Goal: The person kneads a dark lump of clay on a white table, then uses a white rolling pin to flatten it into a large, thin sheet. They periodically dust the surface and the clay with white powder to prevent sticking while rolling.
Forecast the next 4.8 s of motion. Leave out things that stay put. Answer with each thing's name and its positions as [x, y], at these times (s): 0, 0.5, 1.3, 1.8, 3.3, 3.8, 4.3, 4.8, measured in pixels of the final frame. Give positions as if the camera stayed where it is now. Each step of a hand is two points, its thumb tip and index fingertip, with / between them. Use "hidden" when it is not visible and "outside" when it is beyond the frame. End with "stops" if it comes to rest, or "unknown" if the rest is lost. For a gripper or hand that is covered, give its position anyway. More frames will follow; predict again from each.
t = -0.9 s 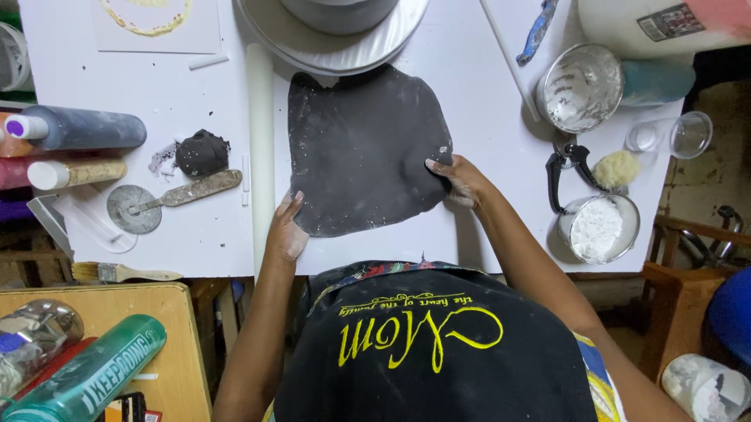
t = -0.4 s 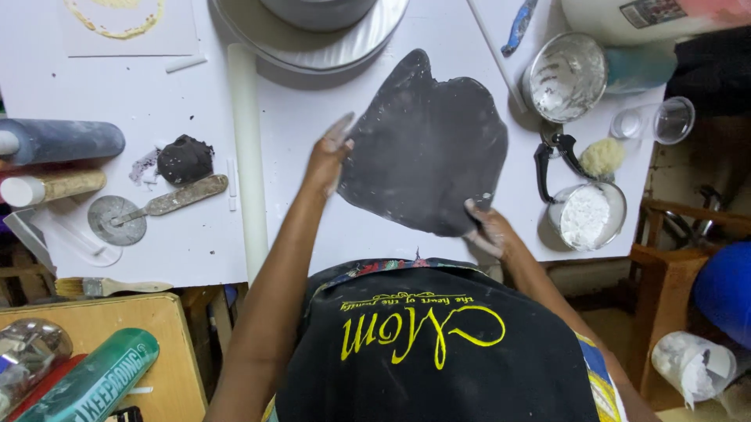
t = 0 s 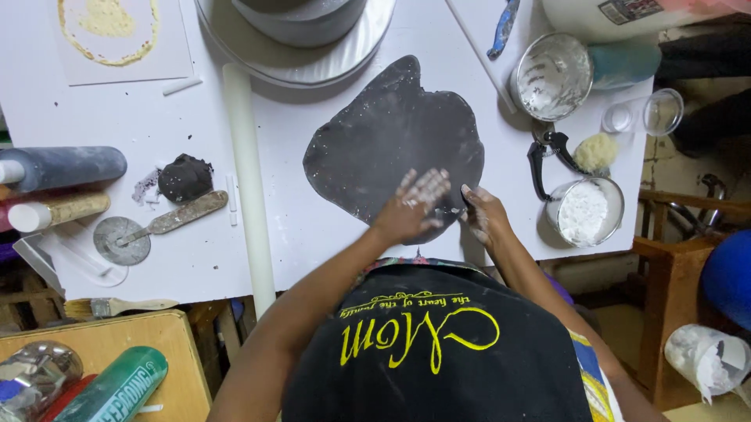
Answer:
dark grey clay sheet: [397, 152] [402, 156] [398, 164] [406, 170] [400, 162] stops
white rolling pin: [249, 188] [249, 188] [249, 188] [248, 181] [397, 204] [371, 163] [353, 140] [372, 169]
left hand: [439, 225]/[442, 181] [372, 155]/[362, 120] [326, 168]/[303, 153] [272, 202]/[228, 188] [332, 266]/[309, 240] [313, 234]/[280, 208] [300, 207]/[266, 179] [317, 235]/[287, 204]
right hand: [461, 188]/[461, 190] [418, 207]/[424, 174] [477, 146]/[484, 147] [380, 248]/[365, 214] [469, 154]/[470, 126] [441, 61]/[440, 31] [426, 29]/[425, 9] [443, 111]/[442, 84]

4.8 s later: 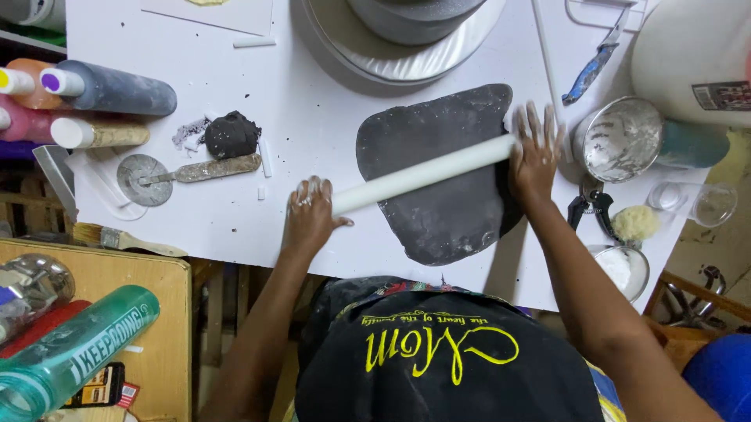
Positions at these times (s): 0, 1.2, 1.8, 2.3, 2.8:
white rolling pin: [422, 175] [387, 239] [294, 160] stops
left hand: [346, 224]/[326, 185] [322, 316]/[314, 293] [244, 294]/[243, 277] [73, 414]/[76, 408] outside
right hand: [512, 138]/[517, 110] [488, 257]/[497, 236] [469, 244]/[466, 219] [432, 214]/[434, 194] [378, 246]/[382, 226]

